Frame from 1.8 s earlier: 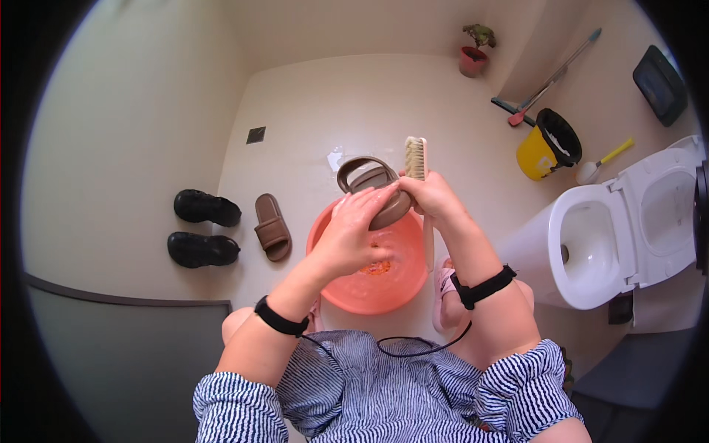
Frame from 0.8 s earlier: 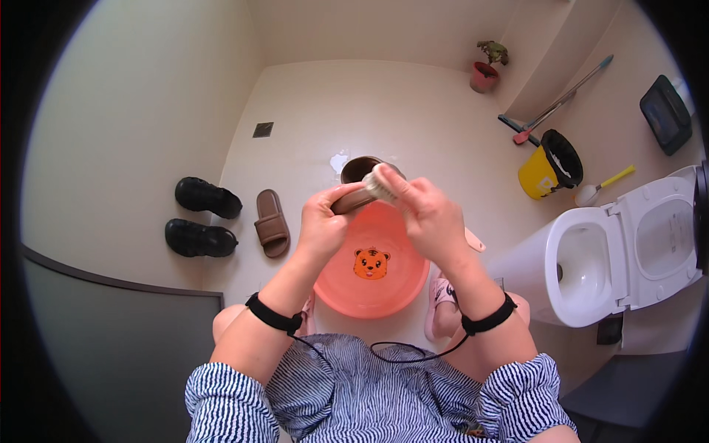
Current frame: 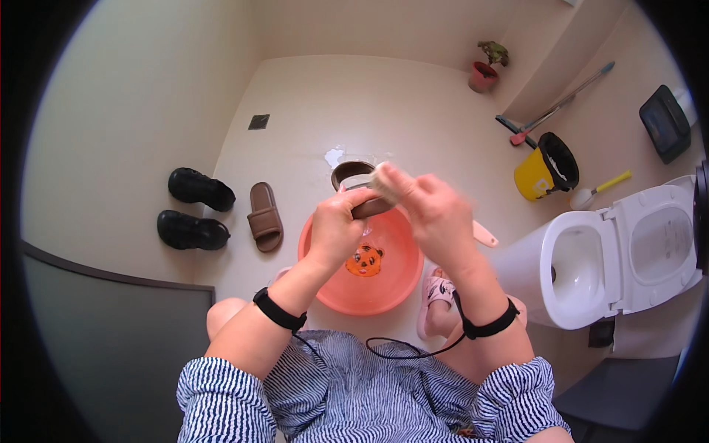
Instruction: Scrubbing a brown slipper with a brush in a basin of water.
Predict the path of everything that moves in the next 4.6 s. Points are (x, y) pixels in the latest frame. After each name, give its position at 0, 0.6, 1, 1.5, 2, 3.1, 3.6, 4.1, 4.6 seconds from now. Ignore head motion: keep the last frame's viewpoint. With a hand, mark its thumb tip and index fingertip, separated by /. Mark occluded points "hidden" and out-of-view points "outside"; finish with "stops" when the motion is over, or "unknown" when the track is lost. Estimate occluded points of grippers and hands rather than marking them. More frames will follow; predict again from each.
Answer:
brown slide slipper: (361, 187) (373, 198) (398, 187) (401, 176) (374, 168) (376, 172) (378, 173) (377, 181) (379, 198)
pale pink scrubbing brush: (409, 196) (408, 195) (472, 178) (491, 169) (444, 160) (440, 185) (430, 173) (441, 168) (480, 147)
left hand: (364, 213)/(378, 193) (379, 207)/(378, 179) (351, 176)/(336, 163) (352, 176)/(358, 181) (344, 176)/(324, 155) (342, 181)/(323, 162) (345, 180)/(328, 165) (345, 185)/(330, 173) (349, 199)/(336, 186)
right hand: (406, 202)/(391, 172) (391, 205)/(404, 145) (451, 167)/(464, 138) (479, 149)/(488, 128) (429, 163)/(453, 125) (431, 177)/(425, 138) (424, 181)/(414, 140) (440, 174)/(435, 140) (470, 147)/(490, 116)

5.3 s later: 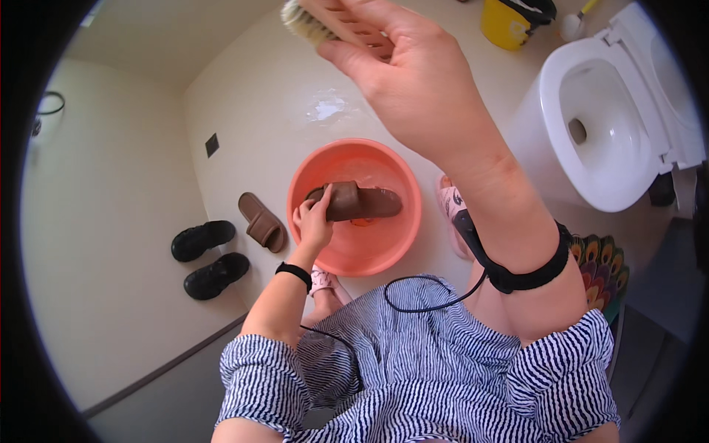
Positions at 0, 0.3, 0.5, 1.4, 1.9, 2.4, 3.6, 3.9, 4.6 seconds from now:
brown slide slipper: (353, 202) (360, 207) (359, 207) (360, 215) (361, 221) (338, 191) (306, 190) (302, 192) (275, 183)
pale pink scrubbing brush: (352, 31) (345, 37) (335, 47) (319, 100) (310, 85) (308, 67) (296, 107) (296, 122) (314, 149)
left hand: (329, 223)/(329, 186) (340, 229)/(337, 192) (360, 234)/(357, 190) (368, 235)/(363, 199) (340, 214)/(327, 218) (321, 203)/(311, 201) (294, 216)/(288, 203) (293, 219)/(283, 205) (263, 215)/(246, 202)
right hand: (337, 33)/outside (341, 43)/outside (323, 67)/outside (295, 86)/(300, 37) (297, 57)/(300, 26) (291, 74)/(304, 39) (279, 122)/(283, 80) (284, 141)/(281, 93) (327, 160)/(311, 122)

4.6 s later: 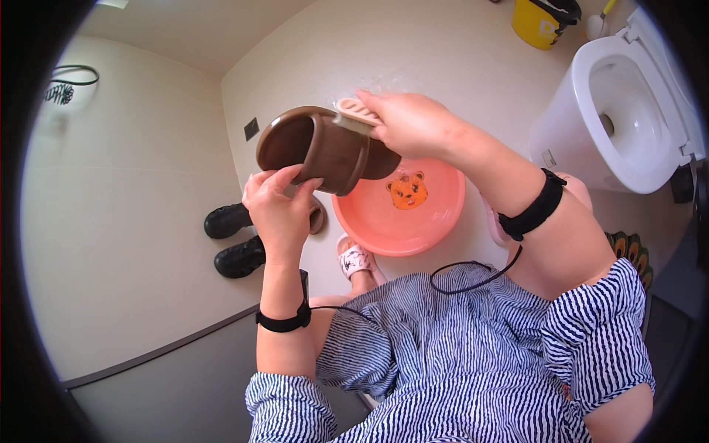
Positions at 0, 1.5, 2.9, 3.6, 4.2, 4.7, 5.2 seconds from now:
brown slide slipper: (326, 151) (324, 138) (358, 150) (365, 155) (346, 156) (313, 147) (190, 205)
pale pink scrubbing brush: (366, 120) (359, 77) (368, 74) (364, 77) (363, 80) (401, 109) (409, 94)
left hand: (312, 182)/(296, 168) (319, 174)/(307, 165) (352, 172)/(340, 166) (349, 173)/(339, 165) (328, 167)/(320, 163) (285, 167)/(277, 170) (169, 216)/(166, 218)
right hand: (379, 130)/(363, 95) (372, 87)/(355, 55) (367, 81)/(351, 48) (365, 84)/(350, 50) (371, 91)/(347, 54) (418, 120)/(379, 77) (421, 107)/(389, 62)

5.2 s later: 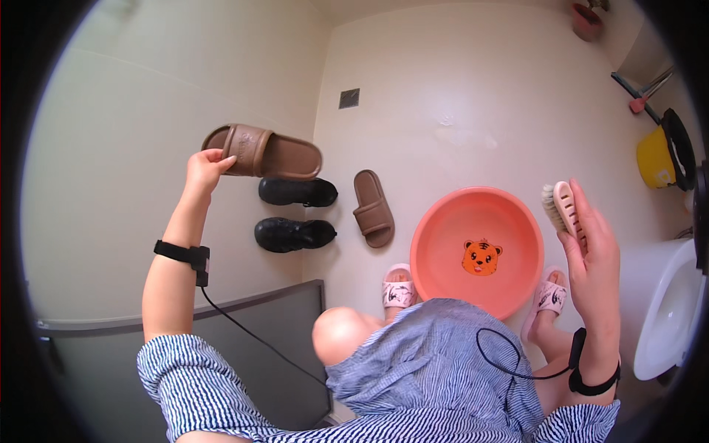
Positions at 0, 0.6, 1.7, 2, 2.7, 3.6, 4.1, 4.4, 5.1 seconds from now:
brown slide slipper: (261, 153) (298, 144) (310, 148) (304, 143) stops
brown slide slipper: (373, 208) (373, 208) (373, 208) (373, 206) (476, 262) (475, 258) (469, 242) (473, 250) (479, 230)
pale pink scrubbing brush: (569, 221) (538, 202) (529, 199) (534, 196) (569, 218) (602, 233) (592, 210) (589, 200) (572, 177)
left hand: (235, 156)/(229, 154) (290, 149)/(283, 145) (303, 138)/(299, 128) (372, 226)/(365, 214) (481, 267)/(476, 259) (480, 279)/(479, 239) (472, 259)/(471, 251) (467, 242)/(468, 240) (450, 207)/(456, 207)
right hand: (568, 237)/(574, 182) (544, 217)/(539, 170) (534, 213)/(528, 171) (541, 211)/(532, 166) (576, 239)/(575, 188) (599, 251)/(610, 195) (588, 234)/(600, 188) (589, 218)/(597, 174) (576, 199)/(580, 145)

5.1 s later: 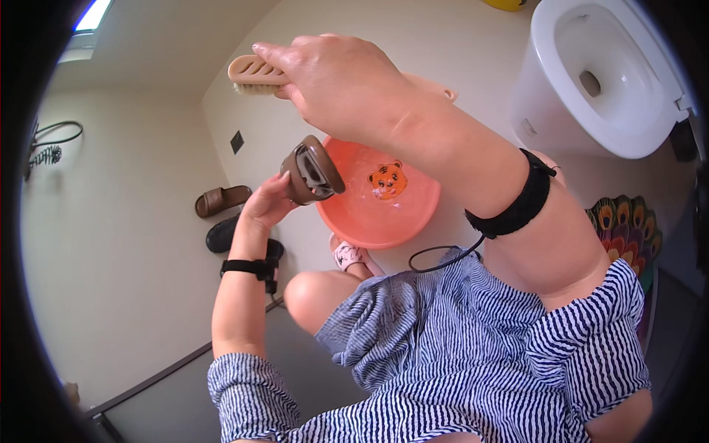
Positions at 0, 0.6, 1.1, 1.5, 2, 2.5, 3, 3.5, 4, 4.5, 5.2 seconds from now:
brown slide slipper: (311, 171) (280, 131) (312, 167) (276, 171) (293, 164) (290, 163) (280, 153) (272, 154) (291, 152) (299, 161) (297, 154)
pale pink scrubbing brush: (282, 76) (308, 39) (323, 115) (337, 101) (343, 118) (329, 146) (317, 131) (325, 114) (337, 73) (346, 66) (340, 73)
left hand: (288, 171)/(303, 165) (224, 151)/(249, 136) (313, 155)/(320, 138) (310, 148)/(304, 120) (329, 148)/(326, 123) (323, 152)/(317, 126) (329, 150)/(324, 123) (326, 153)/(320, 128) (303, 163)/(302, 130) (288, 156)/(299, 131) (296, 150)/(305, 133)
right hand: (303, 84)/(268, 51) (316, 50)/(296, 11) (325, 126)/(282, 100) (330, 108)/(281, 95) (343, 123)/(295, 114) (337, 147)/(283, 141) (319, 131)/(269, 126) (330, 113)/(279, 102) (323, 125)/(308, 47) (328, 109)/(321, 43) (328, 115)/(313, 54)

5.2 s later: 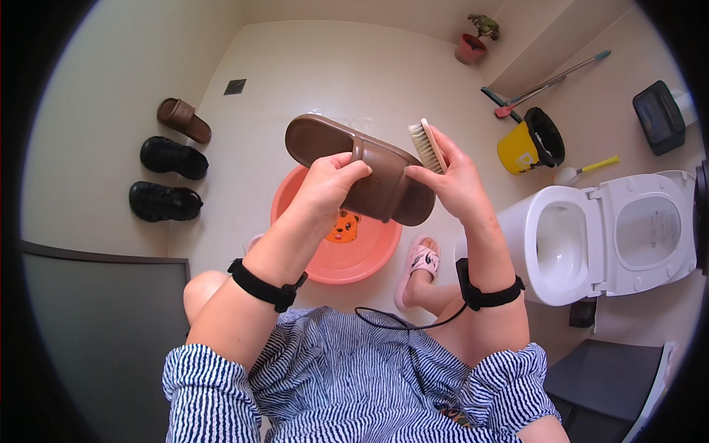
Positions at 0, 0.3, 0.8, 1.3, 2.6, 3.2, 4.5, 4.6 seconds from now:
brown slide slipper: (361, 171) (362, 172) (362, 174) (363, 174) (345, 151) stops
pale pink scrubbing brush: (433, 155) (432, 155) (431, 155) (430, 156) (406, 160) (404, 157) (419, 155) (428, 158)

